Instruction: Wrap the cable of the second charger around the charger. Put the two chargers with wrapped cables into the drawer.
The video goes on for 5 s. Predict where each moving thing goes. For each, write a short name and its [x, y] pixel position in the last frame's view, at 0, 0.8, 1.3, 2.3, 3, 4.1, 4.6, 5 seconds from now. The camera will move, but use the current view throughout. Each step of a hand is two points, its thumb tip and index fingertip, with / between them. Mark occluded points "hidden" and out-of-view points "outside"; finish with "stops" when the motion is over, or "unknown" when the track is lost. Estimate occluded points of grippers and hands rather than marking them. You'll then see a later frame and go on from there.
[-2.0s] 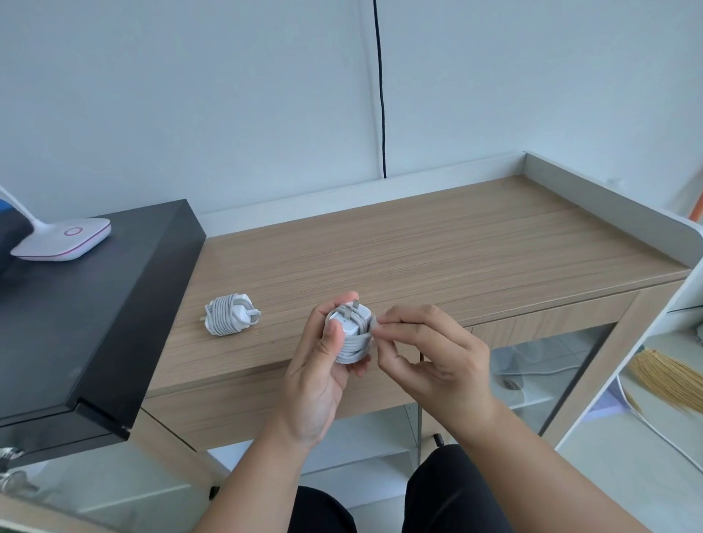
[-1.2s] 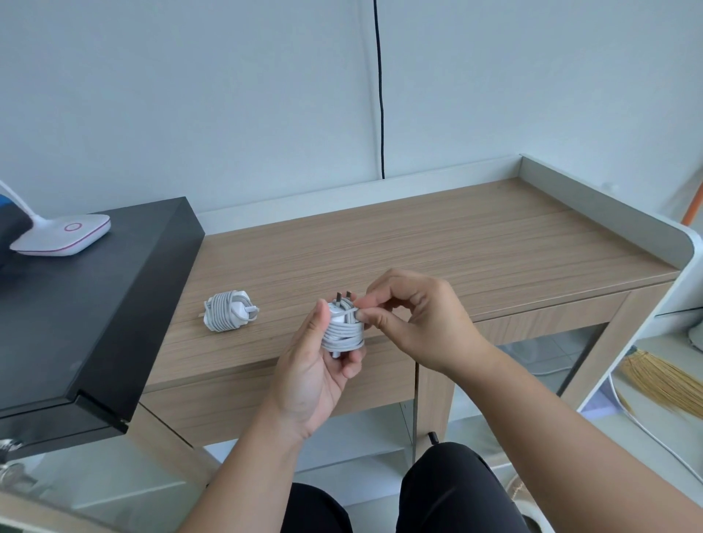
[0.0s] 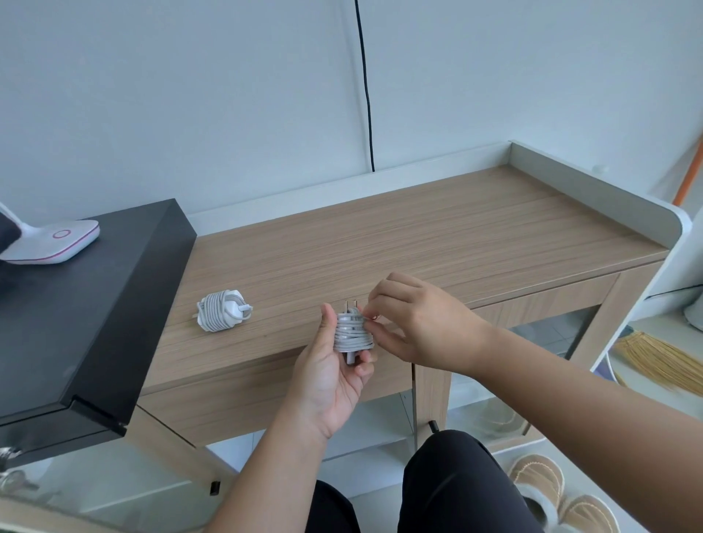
white charger with wrapped cable: [353, 333] [347, 331] [344, 340] [355, 312] [341, 313] [294, 290] stops
left hand: [334, 300]/[369, 313] [323, 298]/[362, 319] [325, 310]/[353, 316] [342, 290]/[361, 291] [324, 307]/[352, 292] [300, 304]/[289, 266] [293, 342]/[294, 323] [265, 384]/[211, 382]
right hand: [367, 318]/[371, 315] [358, 341]/[367, 320] [357, 348]/[367, 332] [352, 327]/[352, 291] [352, 333]/[348, 288] [313, 292]/[305, 281] [332, 294]/[328, 273] [366, 305]/[358, 307]

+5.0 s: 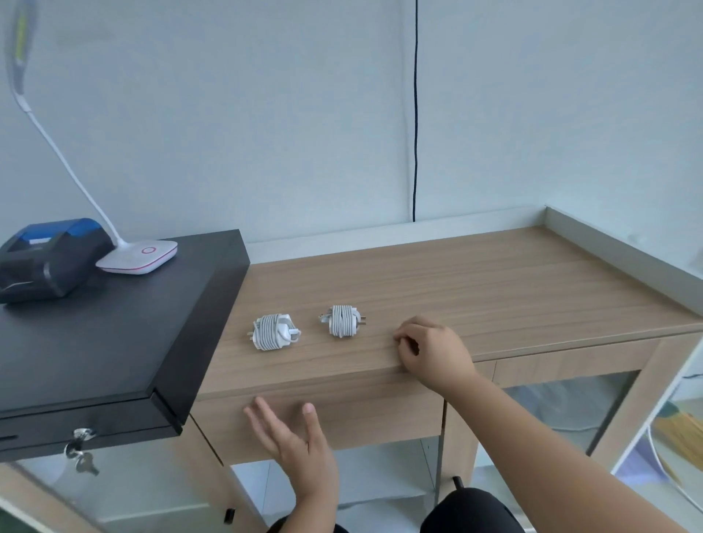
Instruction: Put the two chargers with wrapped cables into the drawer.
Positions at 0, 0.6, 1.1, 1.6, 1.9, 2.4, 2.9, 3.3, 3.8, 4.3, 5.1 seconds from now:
white charger with wrapped cable: [344, 321] [344, 321] [344, 321] [344, 321] [344, 321] [342, 319] [354, 356] [384, 418] [387, 440] [390, 446] [390, 446]
white charger with wrapped cable: [274, 332] [274, 332] [274, 332] [274, 332] [274, 332] [274, 332] [282, 335] [319, 426] [338, 452] [324, 458] [324, 458]
wooden drawer with white interior: [326, 416] [328, 419] [324, 440] [325, 478] [332, 505] [344, 523] [344, 523] [344, 523] [344, 523] [344, 523] [329, 470]
left hand: [308, 404]/[257, 397] [285, 406]/[268, 430] [277, 437]/[247, 471] [275, 450]/[274, 433] [278, 478]/[274, 464] [295, 367]/[280, 322] [290, 360]/[291, 317] [325, 459]/[332, 407] [340, 477]/[345, 432] [342, 468]/[336, 402] [326, 439]/[284, 366]
right hand: [406, 342]/[397, 343] [404, 362]/[395, 350] [398, 407]/[388, 379] [410, 431]/[397, 419] [397, 358]/[387, 335] [336, 337]/[335, 298] [345, 383]/[343, 333] [385, 450]/[363, 398] [398, 464]/[373, 424] [401, 438]/[389, 385] [393, 431]/[402, 360]

